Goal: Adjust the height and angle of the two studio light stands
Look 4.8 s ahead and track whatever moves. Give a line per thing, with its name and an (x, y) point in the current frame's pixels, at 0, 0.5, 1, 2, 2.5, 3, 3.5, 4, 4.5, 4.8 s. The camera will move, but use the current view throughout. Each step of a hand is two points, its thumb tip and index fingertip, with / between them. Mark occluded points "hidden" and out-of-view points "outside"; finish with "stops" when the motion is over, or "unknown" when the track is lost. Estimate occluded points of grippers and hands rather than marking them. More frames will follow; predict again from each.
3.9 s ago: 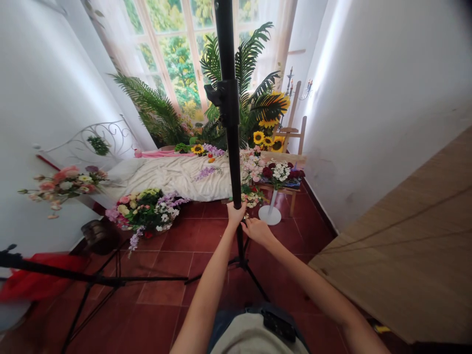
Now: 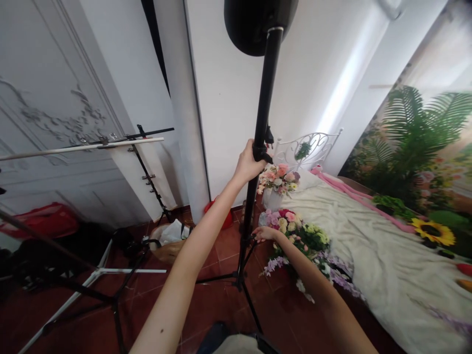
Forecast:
black light stand with round lamp head: (257, 167) (256, 174) (256, 177) (256, 177) (256, 177) (255, 176) (254, 178) (253, 179) (250, 205) (251, 207)
left hand: (269, 157)/(263, 144) (267, 157)/(262, 146) (269, 155)/(263, 145) (269, 155)/(265, 143) (269, 155)/(265, 144) (268, 156)/(264, 144) (269, 158)/(265, 148) (263, 188)/(259, 181) (255, 222)/(252, 217) (255, 225)/(252, 219)

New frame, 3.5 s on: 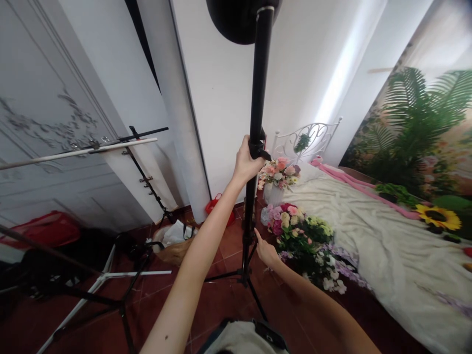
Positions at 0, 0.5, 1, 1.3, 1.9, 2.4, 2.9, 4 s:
black light stand with round lamp head: (253, 174) (252, 175) (250, 202) stops
left hand: (266, 152)/(262, 142) (262, 185)/(257, 178) (256, 220)/(253, 215) (257, 223)/(252, 217) (255, 222)/(251, 218) stops

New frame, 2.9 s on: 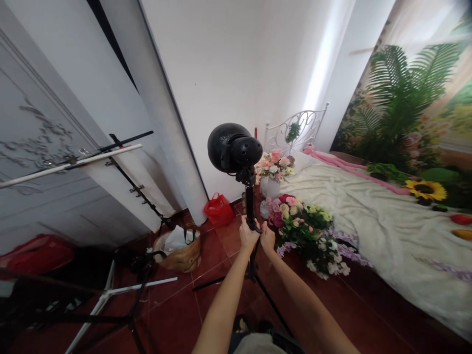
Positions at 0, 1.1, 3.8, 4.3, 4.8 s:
black light stand with round lamp head: (250, 204) (249, 203) outside stops
left hand: (256, 220)/(252, 219) (256, 222)/(252, 219) outside outside unknown
right hand: (264, 223)/(259, 231) (259, 233)/(258, 231) unknown

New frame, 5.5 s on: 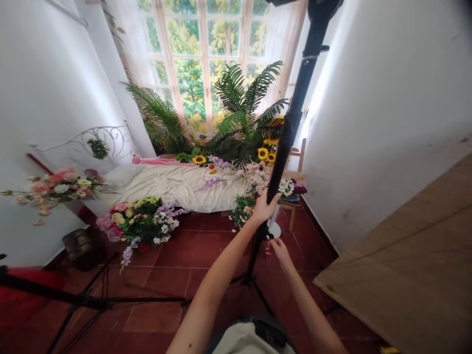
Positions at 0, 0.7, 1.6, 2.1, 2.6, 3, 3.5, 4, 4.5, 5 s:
black light stand with ZHEYU studio light: (276, 177) (275, 178) (274, 180) (273, 181) (276, 179) (270, 191) (269, 196) (268, 205) stops
left hand: (279, 196)/(276, 195) (281, 194)/(277, 192) (281, 199)/(275, 196) (283, 197)/(278, 203) (297, 165)/(291, 171) (285, 192)/(281, 196) (279, 207)/(275, 212) (277, 215)/(273, 219) stops
right hand: (268, 239)/(271, 241) (273, 233)/(277, 246) (271, 237)/(281, 243) (272, 235)/(280, 241) (273, 235)/(283, 242) (274, 236)/(283, 241) (274, 235)/(283, 240) (274, 236)/(283, 241) (276, 235)/(279, 243) (277, 235)/(273, 242)

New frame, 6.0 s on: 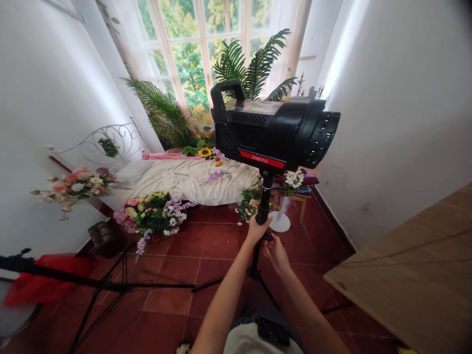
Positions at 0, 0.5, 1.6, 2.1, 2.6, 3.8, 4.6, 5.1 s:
black light stand with round lamp head: (52, 272) (52, 272) (52, 272) (52, 272) (52, 272) outside outside outside
black light stand with ZHEYU studio light: (264, 205) (264, 206) (188, 285) (188, 285) hidden hidden hidden hidden
left hand: (272, 217)/(268, 221) (270, 217)/(267, 222) outside outside outside outside outside outside
right hand: (271, 233)/(268, 243) (268, 235)/(273, 243) (216, 243)/(220, 248) (48, 251)/(56, 256) outside/(12, 246) unknown

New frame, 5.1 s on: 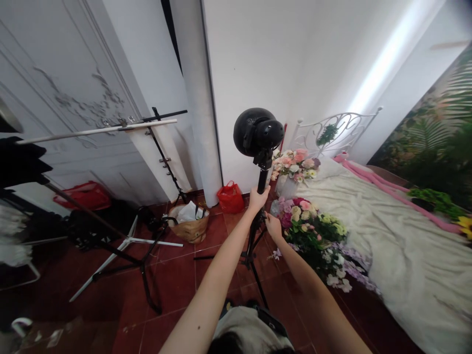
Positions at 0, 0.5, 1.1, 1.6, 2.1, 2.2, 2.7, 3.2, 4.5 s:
black light stand with round lamp head: (259, 200) (258, 200) (258, 197) (257, 196) (258, 196) (258, 196) (258, 196) (258, 197) (267, 154)
left hand: (271, 187)/(270, 188) (271, 186)/(268, 192) (281, 162)/(276, 171) (278, 164)/(272, 173) (283, 165)/(273, 172) (283, 165)/(273, 171) (282, 166)/(272, 171) (278, 171)/(273, 179) (265, 209)/(262, 214)
right hand: (265, 214)/(264, 220) (264, 214)/(263, 219) (264, 214)/(264, 218) (265, 218)/(266, 216) (267, 214)/(268, 211) (268, 214)/(269, 211) (267, 213)/(267, 213) (253, 219)/(255, 214) (256, 144)/(260, 148)

